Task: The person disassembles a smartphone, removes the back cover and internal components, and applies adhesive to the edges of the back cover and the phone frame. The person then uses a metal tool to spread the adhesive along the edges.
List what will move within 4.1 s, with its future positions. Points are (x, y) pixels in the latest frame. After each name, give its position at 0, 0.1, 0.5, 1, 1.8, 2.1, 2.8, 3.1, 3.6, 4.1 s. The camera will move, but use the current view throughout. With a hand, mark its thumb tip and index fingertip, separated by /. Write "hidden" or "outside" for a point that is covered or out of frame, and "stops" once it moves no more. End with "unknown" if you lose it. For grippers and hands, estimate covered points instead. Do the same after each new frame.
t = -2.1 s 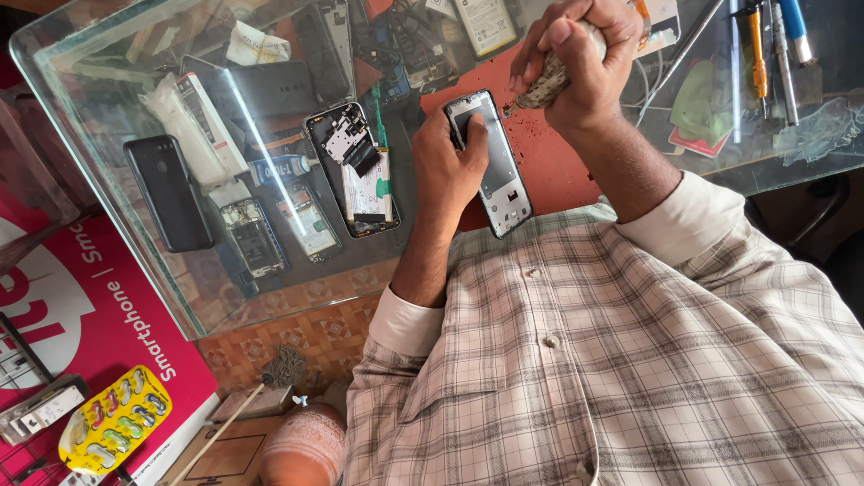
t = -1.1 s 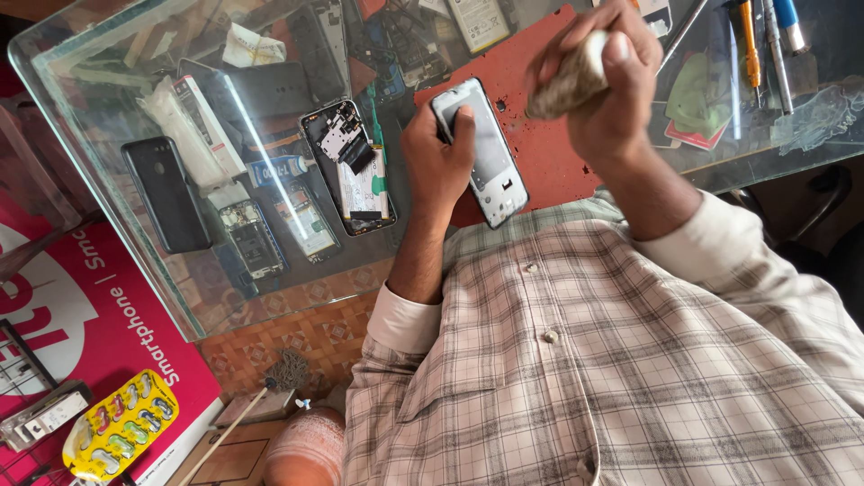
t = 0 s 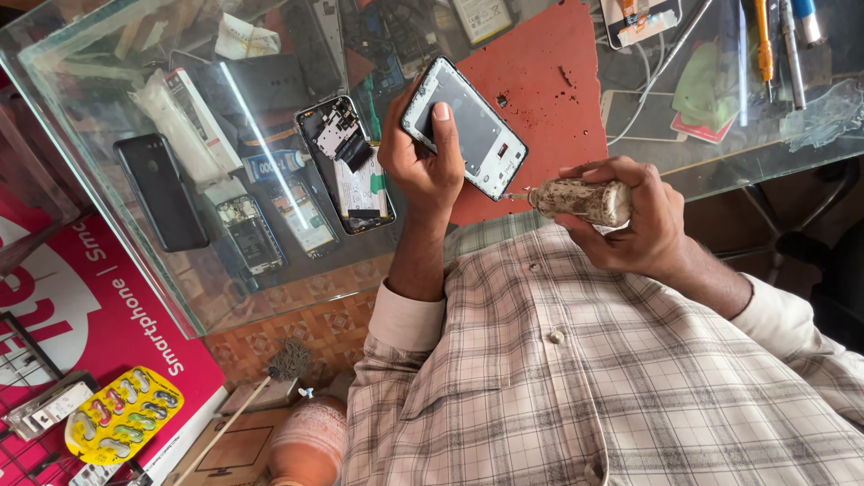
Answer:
smartphone frame: (464, 128) (465, 127) (466, 128) (466, 128) (462, 143) (468, 148) (475, 160) stops
stained needle-tip squeeze bottle: (583, 201) (582, 201) (587, 194) (618, 158) (621, 164) (624, 159) (686, 108) outside outside outside
left hand: (440, 105)/(425, 76) (440, 104)/(426, 76) (441, 105)/(430, 78) (441, 103)/(429, 79) (435, 98)/(435, 104) (441, 101)/(442, 110) (459, 108)/(454, 120) (464, 108)/(458, 114) stops
right hand: (556, 213)/(599, 170) (557, 212)/(594, 173) (563, 203)/(600, 165) (591, 165)/(640, 130) (597, 171)/(641, 133) (601, 169)/(645, 128) (672, 124)/(737, 87) outside outside (789, 48)/(790, 33)

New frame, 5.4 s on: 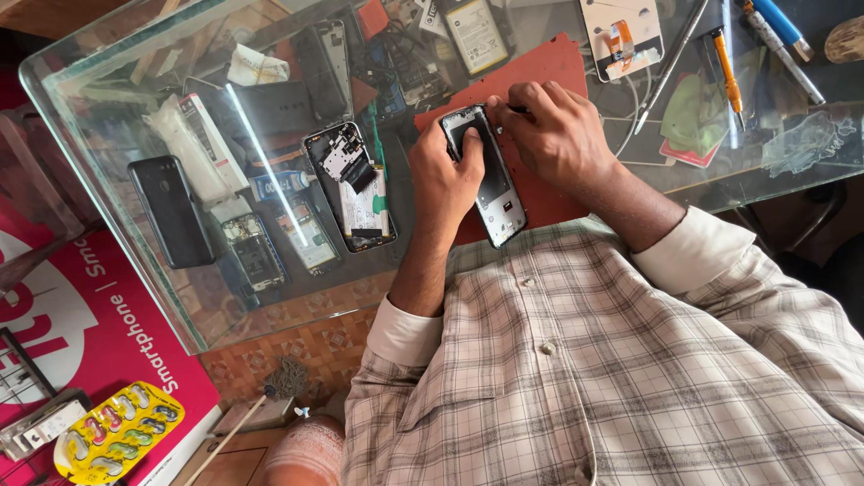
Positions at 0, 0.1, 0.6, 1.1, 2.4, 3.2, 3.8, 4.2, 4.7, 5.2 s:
thin dark metal tool: (517, 111) (515, 111) (513, 115) (506, 112) (588, 227) (582, 230) (575, 221) (565, 206) (557, 200) (555, 200)
left hand: (474, 130)/(471, 127) (473, 130)/(470, 127) (474, 131)/(472, 131) (474, 128)/(471, 121) (455, 120)/(447, 85) (455, 118)/(450, 85) (456, 120)/(450, 87) stops
right hand: (503, 129)/(490, 104) (503, 131)/(490, 103) (506, 131)/(491, 102) (512, 124)/(497, 112) (570, 230)/(563, 211) (561, 224)/(560, 218) (554, 213)/(558, 214) (549, 202)/(552, 201) (542, 196)/(546, 195) (537, 189)/(543, 190)

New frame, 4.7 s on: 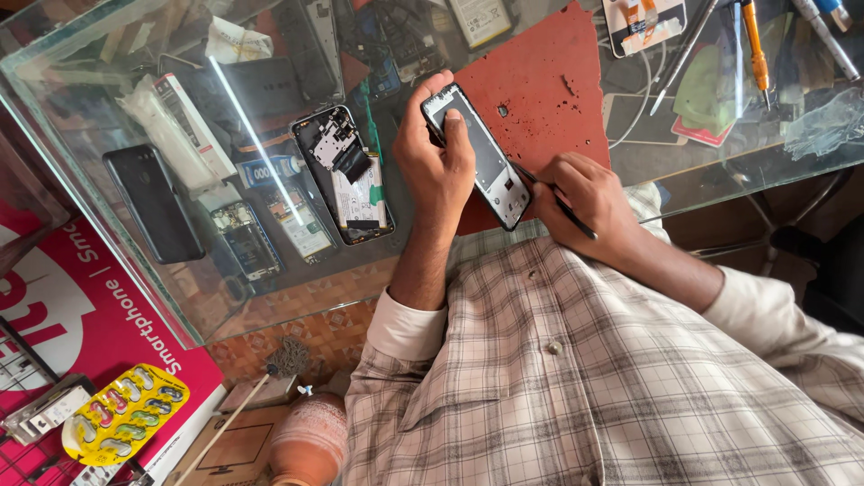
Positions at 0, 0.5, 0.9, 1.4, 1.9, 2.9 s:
thin dark metal tool: (558, 201) (556, 200) (542, 183) (554, 183) (558, 183) (548, 189)
right hand: (541, 190)/(545, 189) (535, 184)/(542, 184) (527, 171)/(531, 169) (536, 175)/(524, 151) (530, 169)/(526, 157) (527, 174)/(519, 156)

